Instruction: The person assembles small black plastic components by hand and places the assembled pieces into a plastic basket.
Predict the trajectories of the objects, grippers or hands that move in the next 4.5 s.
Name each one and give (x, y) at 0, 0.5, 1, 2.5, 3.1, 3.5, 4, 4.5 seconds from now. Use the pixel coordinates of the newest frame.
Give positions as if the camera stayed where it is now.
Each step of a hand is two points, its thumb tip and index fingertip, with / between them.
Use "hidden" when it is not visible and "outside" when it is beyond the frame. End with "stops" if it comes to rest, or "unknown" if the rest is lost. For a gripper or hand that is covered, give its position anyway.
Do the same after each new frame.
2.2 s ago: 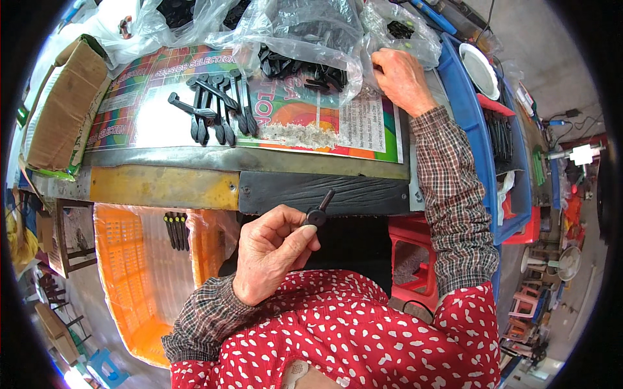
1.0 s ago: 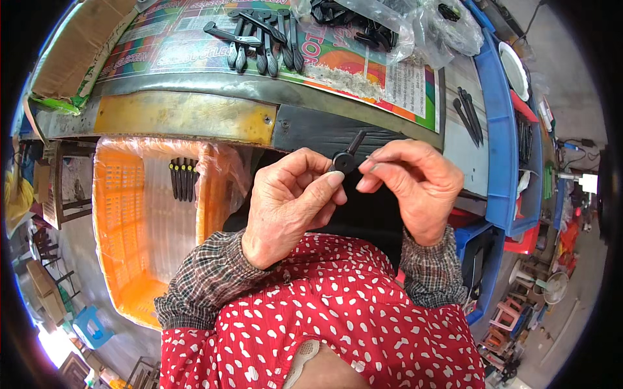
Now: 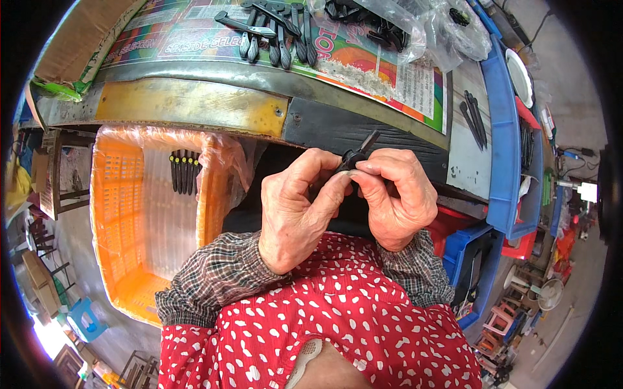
black plastic clip with round hub: (354, 158) (358, 159) (359, 160) (357, 166) (356, 166) (355, 165) (357, 170) (359, 172)
right hand: (350, 172)/(367, 164) (354, 167)/(353, 157) (358, 164)/(353, 158) (361, 167)/(355, 160) (360, 169)/(355, 157) (355, 169)/(352, 160) (358, 170)/(356, 158) (366, 166)/(360, 158)

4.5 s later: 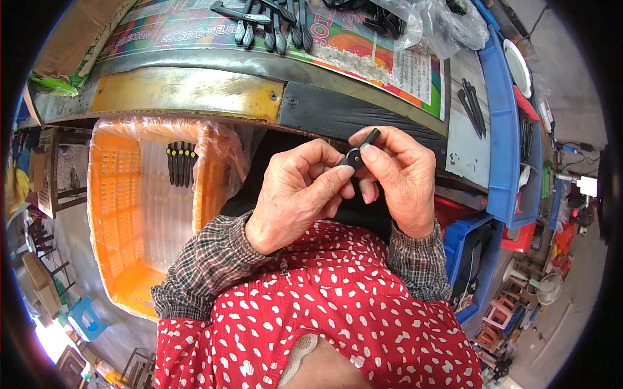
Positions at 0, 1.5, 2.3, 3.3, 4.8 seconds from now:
black plastic clip with round hub: (356, 156) (358, 157) (361, 158) (374, 162) (372, 173)
right hand: (364, 149)/(357, 141) (359, 161)/(360, 154) (364, 164)/(363, 158) (376, 169)/(375, 160) (385, 158)/(379, 159)

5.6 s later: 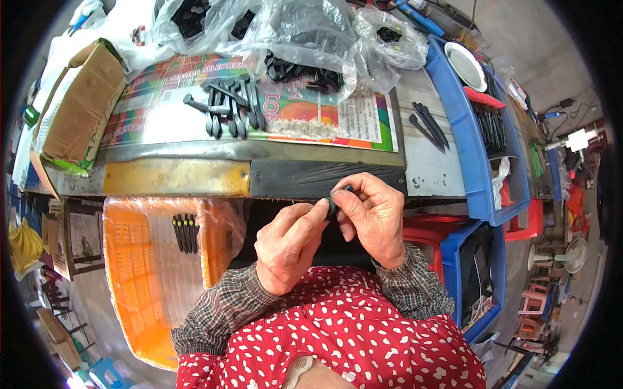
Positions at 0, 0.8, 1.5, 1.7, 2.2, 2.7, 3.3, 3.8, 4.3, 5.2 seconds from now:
black plastic clip with round hub: (331, 205) (323, 182) (313, 170) (313, 170) (311, 168) (311, 177) (318, 177) (313, 188) (319, 193) (329, 195)
small black cap with yellow dot: hidden hidden hidden hidden hidden (405, 37) (337, 184) (327, 199) (337, 200) (337, 198)
left hand: (319, 224)/(325, 204) (307, 203)/(311, 182) (300, 190)/(302, 170) (300, 191)/(303, 172) (300, 190)/(303, 170) (299, 197)/(304, 180) (306, 197)/(309, 184) (303, 207)/(305, 193) (311, 212)/(314, 198) (319, 213)/(321, 200)
right hand: (337, 193)/(336, 195) (395, 82)/(393, 82) (389, 40)/(385, 34) (387, 40)/(385, 33) (387, 41)/(384, 37) (407, 42)/(408, 38) (348, 188)/(352, 178) (329, 210)/(330, 186) (333, 213)/(339, 187) (329, 211)/(342, 186)

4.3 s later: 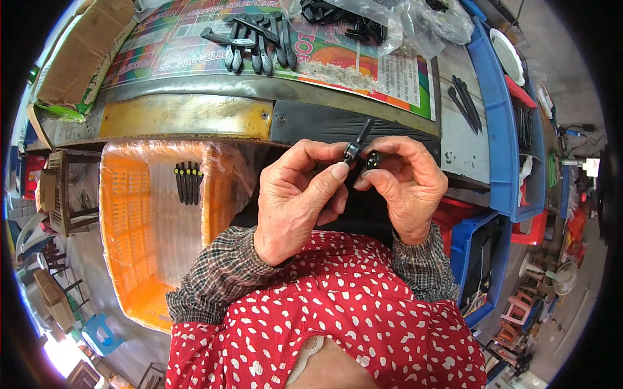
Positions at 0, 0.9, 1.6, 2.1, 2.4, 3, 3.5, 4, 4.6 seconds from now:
right hand: (365, 174)/(376, 145) (361, 171)/(379, 145) (361, 170)/(380, 148) (363, 169)/(379, 147) (362, 168)/(377, 148) (366, 152)/(367, 156) (369, 146)/(367, 157) (362, 159)/(383, 147) (357, 169)/(376, 146)

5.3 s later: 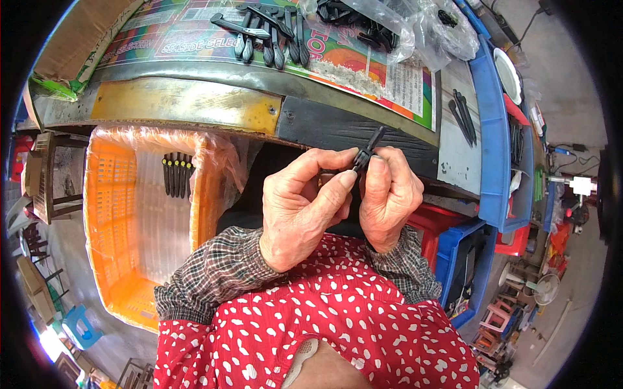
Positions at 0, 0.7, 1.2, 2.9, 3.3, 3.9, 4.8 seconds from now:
right hand: (372, 159)/(371, 161) (365, 173)/(397, 161) (364, 184)/(386, 156) (364, 164)/(391, 151) (356, 178)/(388, 153) (361, 162)/(379, 154) (350, 165)/(373, 157)

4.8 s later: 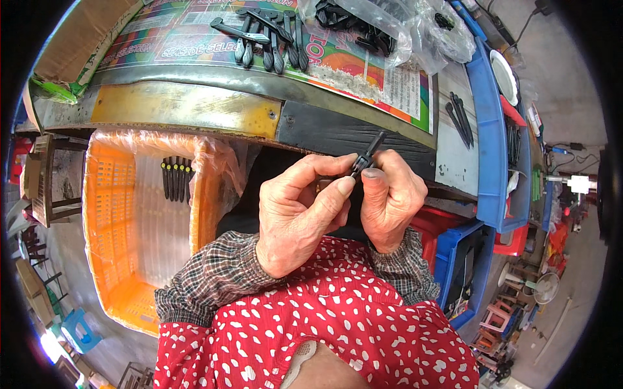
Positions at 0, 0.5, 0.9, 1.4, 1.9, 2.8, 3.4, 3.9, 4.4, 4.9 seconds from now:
black plastic clip with round hub: (363, 162) (364, 166) (362, 166) (365, 169) (361, 167) (362, 171) (359, 169) (356, 168) stops
small black cap with yellow dot: hidden hidden hidden (370, 174) (366, 171) (364, 177) (362, 174) (361, 172) (358, 171) (356, 170)
right hand: (349, 168)/(371, 160) (354, 168)/(383, 158) (355, 168)/(376, 163) (369, 163)/(372, 155) (369, 167)/(383, 127) (371, 170)/(392, 120) (348, 181)/(370, 159) (343, 179)/(365, 168) (346, 168)/(355, 165) (344, 175)/(364, 169)

